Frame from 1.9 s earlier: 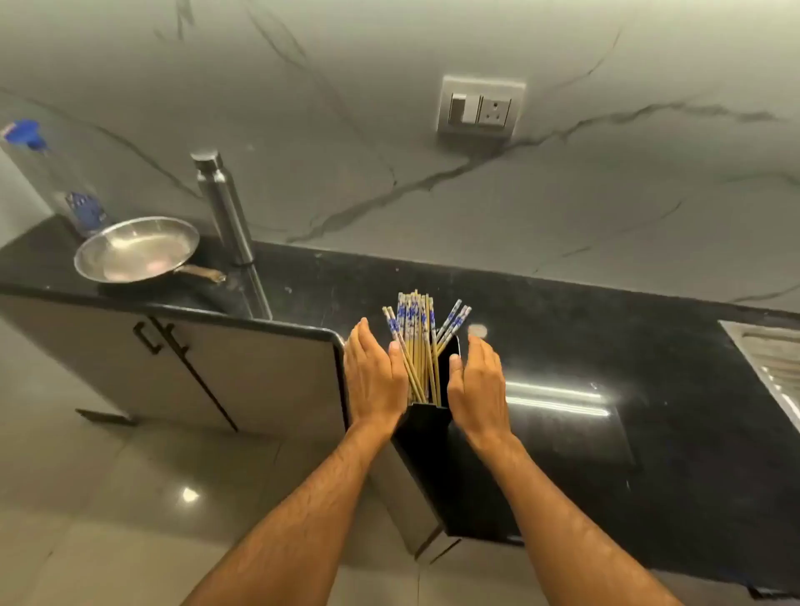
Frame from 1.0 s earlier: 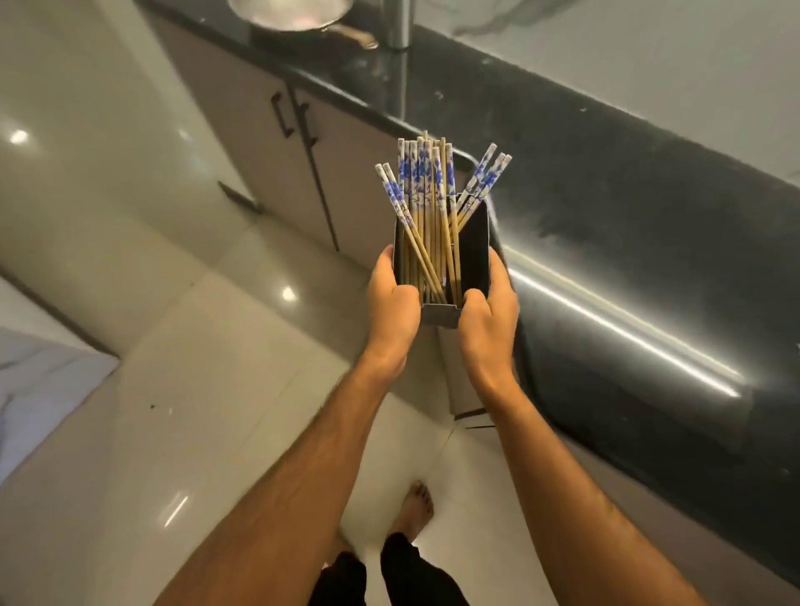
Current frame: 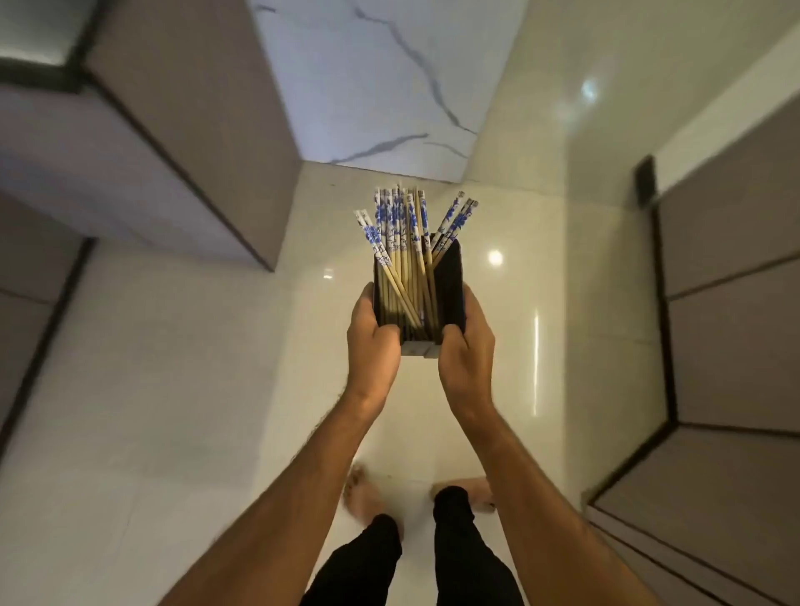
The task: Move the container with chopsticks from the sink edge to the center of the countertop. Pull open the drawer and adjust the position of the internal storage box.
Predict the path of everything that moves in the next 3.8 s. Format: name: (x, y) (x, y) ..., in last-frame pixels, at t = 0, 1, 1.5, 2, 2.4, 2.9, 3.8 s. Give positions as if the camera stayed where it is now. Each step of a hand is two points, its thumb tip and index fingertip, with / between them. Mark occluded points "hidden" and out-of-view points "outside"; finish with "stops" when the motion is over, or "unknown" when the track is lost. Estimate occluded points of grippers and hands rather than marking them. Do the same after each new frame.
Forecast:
black plastic container: (419, 306) outside outside outside outside outside outside
left hand: (384, 330)/(390, 280) outside outside outside outside outside outside
right hand: (441, 333)/(437, 281) outside outside outside outside outside outside

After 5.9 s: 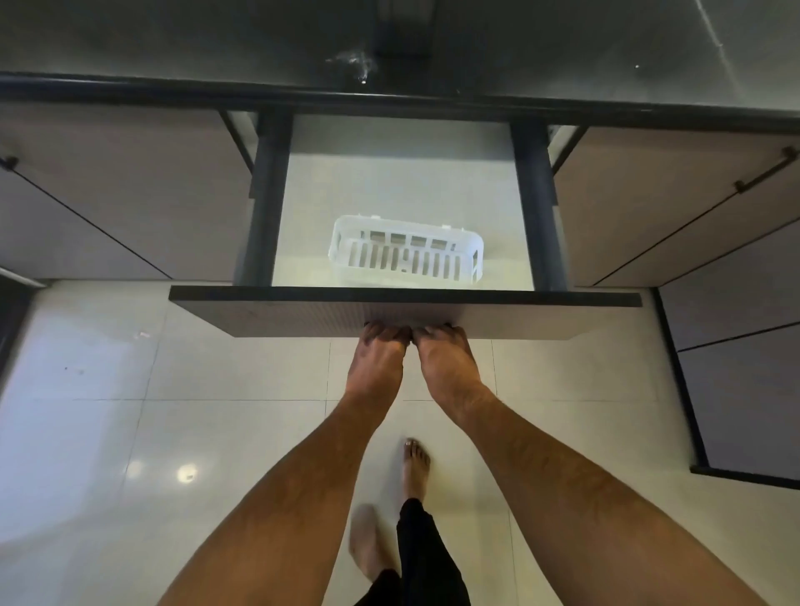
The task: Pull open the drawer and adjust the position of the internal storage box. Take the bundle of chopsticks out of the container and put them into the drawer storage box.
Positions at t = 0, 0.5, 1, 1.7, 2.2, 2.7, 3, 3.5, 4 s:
kitchen drawer: (402, 231) (405, 259) (406, 255) (412, 247) stops
white slotted storage box: (406, 252) (406, 252) (406, 252) (410, 299) (410, 291) (413, 288) (418, 280) (418, 280) hidden
left hand: (418, 354)/(428, 338) (407, 403)/(415, 384) (425, 372)/(417, 379) (333, 287)/(327, 284) (341, 300)/(335, 294) (342, 290)/(330, 281) (361, 200)/(338, 177) outside outside
right hand: (420, 350)/(416, 337) (417, 406)/(410, 374) (423, 376)/(429, 379) (475, 306)/(482, 300) (481, 293)/(481, 284) (473, 284)/(480, 277) (467, 218)/(488, 194) (460, 8)/outside outside

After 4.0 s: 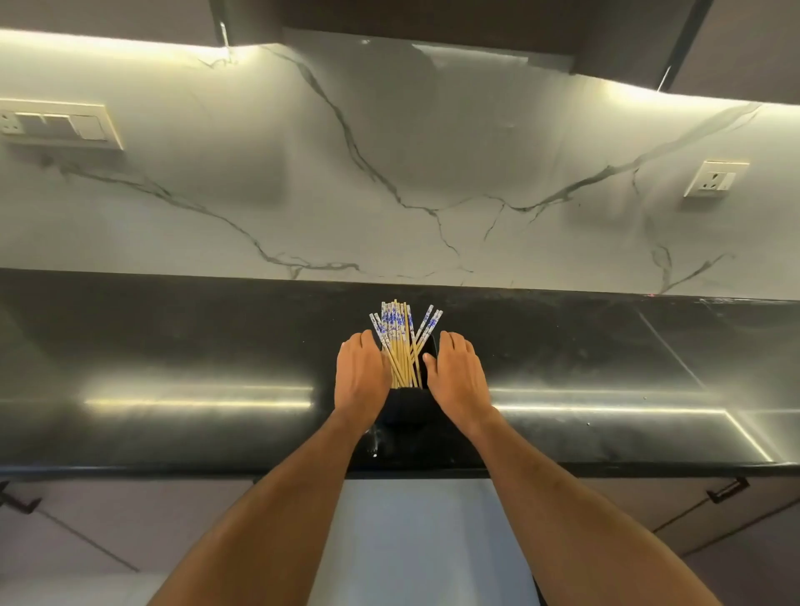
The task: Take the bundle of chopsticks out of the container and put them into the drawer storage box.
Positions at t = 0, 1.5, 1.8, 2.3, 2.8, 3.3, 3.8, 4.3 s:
bundle of blue-patterned wooden chopsticks: hidden (432, 303) (435, 303) (436, 335) (437, 353) (429, 377) (427, 397) (420, 439)
left hand: (380, 348)/(375, 341) (393, 282)/(402, 296) (411, 265)/(417, 265) (427, 275)/(432, 277) (453, 330)/(458, 345) (449, 360)/(453, 372) (447, 382)/(447, 395) (445, 449)/(445, 442)
right hand: (427, 355)/(435, 344) (426, 270)/(431, 259) (420, 267)/(423, 250) (425, 291)/(435, 263) (450, 299)/(468, 270) (464, 323)/(464, 310) (469, 348)/(476, 309) (483, 441)/(472, 435)

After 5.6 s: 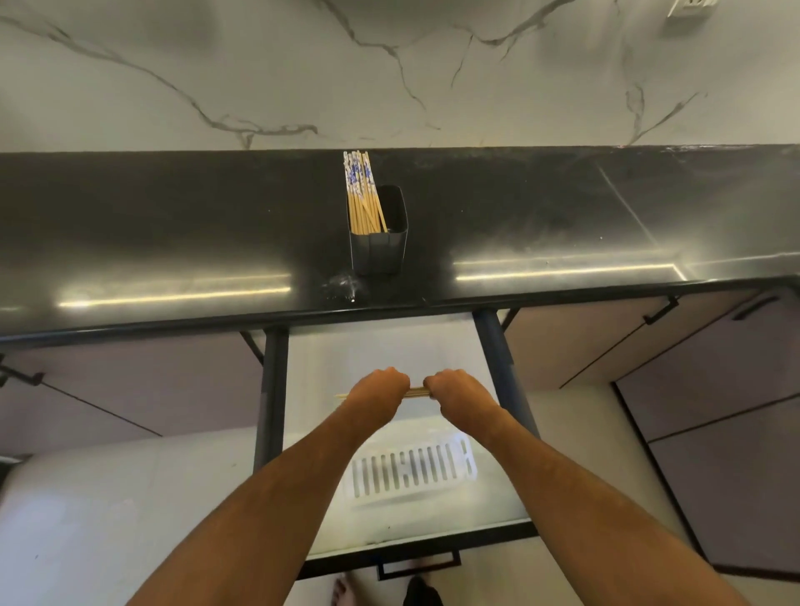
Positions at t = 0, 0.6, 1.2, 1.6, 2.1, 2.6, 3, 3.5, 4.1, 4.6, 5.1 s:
bundle of blue-patterned wooden chopsticks: (410, 394) (415, 451) (408, 454) (404, 458) (402, 454) (403, 449) (404, 450) (403, 448) (407, 450) (407, 450) hidden
left hand: (393, 398)/(397, 396) (379, 467)/(389, 464) (369, 476)/(380, 455) (376, 480)/(379, 458) (372, 475)/(378, 454) (373, 476)/(378, 451) (369, 475)/(376, 458) (377, 469)/(376, 455) (385, 402)/(370, 377) (373, 253)/(359, 234) (355, 172)/(349, 168)
right hand: (438, 393)/(431, 387) (445, 453)/(432, 441) (436, 460)/(426, 445) (425, 469)/(423, 450) (435, 463)/(427, 455) (441, 458)/(435, 451) (438, 455)/(431, 449) (433, 451)/(429, 448) (414, 398)/(422, 364) (404, 257)/(422, 226) (378, 177)/(391, 156)

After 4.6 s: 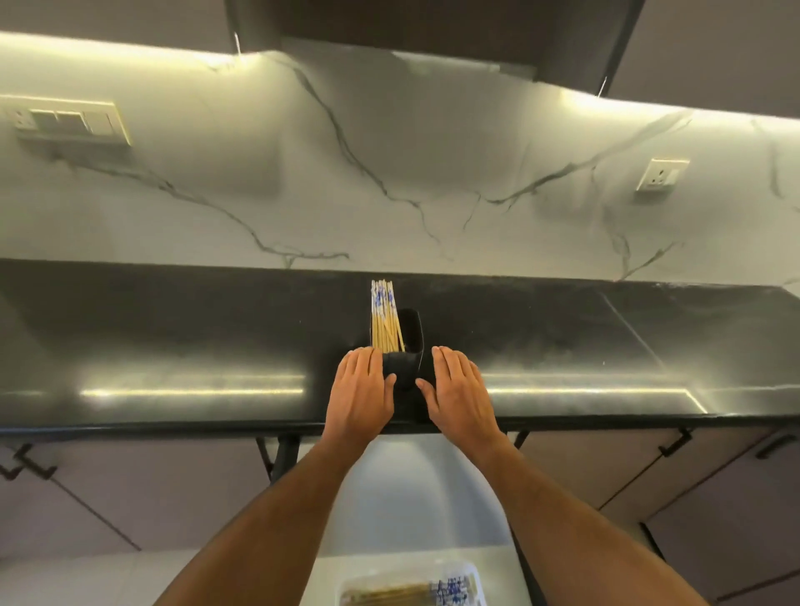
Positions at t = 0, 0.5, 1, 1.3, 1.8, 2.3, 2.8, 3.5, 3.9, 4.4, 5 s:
bundle of blue-patterned wooden chopsticks: hidden hidden hidden hidden (386, 307) (395, 297) (410, 266) (408, 294) (393, 334) (377, 381) (392, 458)
left hand: (392, 375)/(381, 358) (381, 303)/(376, 299) (377, 302)/(376, 302) (377, 305)/(377, 307) (379, 303)/(380, 308) (391, 287)/(392, 286) (402, 259)/(410, 254) (402, 309)/(410, 306) (392, 344)/(401, 342) (378, 385)/(388, 385) (380, 461)/(385, 456)
right hand: (420, 381)/(437, 354) (401, 308)/(412, 291) (387, 303)/(391, 302) (388, 307)/(390, 303) (386, 307)/(384, 301) (392, 298)/(388, 283) (406, 255)/(411, 234) (405, 273)/(430, 222) (396, 303)/(407, 262) (386, 335)/(397, 302) (418, 450)/(408, 432)

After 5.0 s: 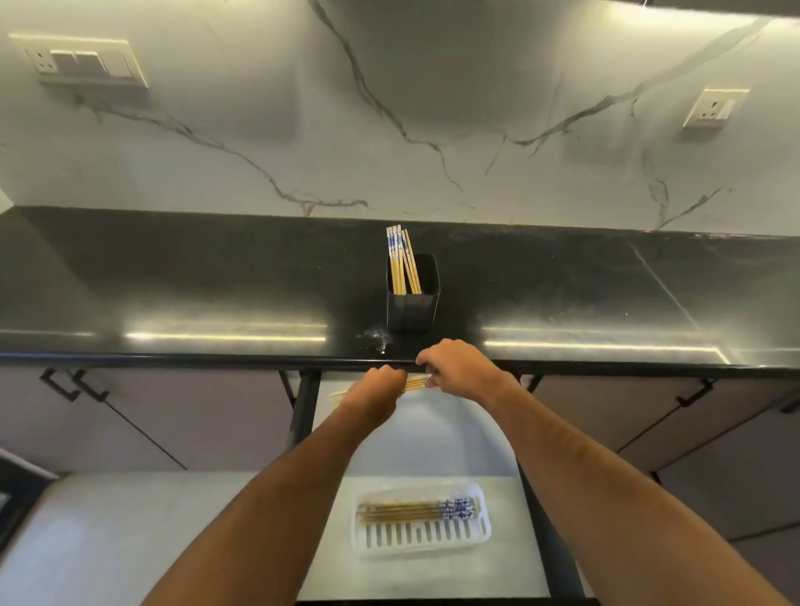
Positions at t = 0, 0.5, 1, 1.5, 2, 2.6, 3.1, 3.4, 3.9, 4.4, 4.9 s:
bundle of blue-patterned wooden chopsticks: (402, 386) (424, 450) (425, 503) (423, 515) (421, 520) (421, 520) (421, 528) (421, 528) hidden hidden hidden
left hand: (393, 391)/(397, 387) (394, 459)/(404, 454) (390, 514)/(397, 517) (382, 531)/(394, 522) (390, 527)/(396, 516) (382, 525)/(391, 522) (408, 458)/(402, 461) (393, 358)/(389, 350) (394, 249)/(390, 250) (387, 237)/(383, 237) (390, 241)/(394, 238)
right hand: (428, 382)/(419, 365) (453, 448)/(446, 452) (455, 503)/(450, 507) (454, 515)/(448, 522) (442, 518)/(446, 515) (443, 512)/(446, 514) (435, 452)/(443, 451) (438, 361)/(447, 344) (425, 249)/(430, 234) (407, 239)/(412, 215) (397, 236)/(398, 218)

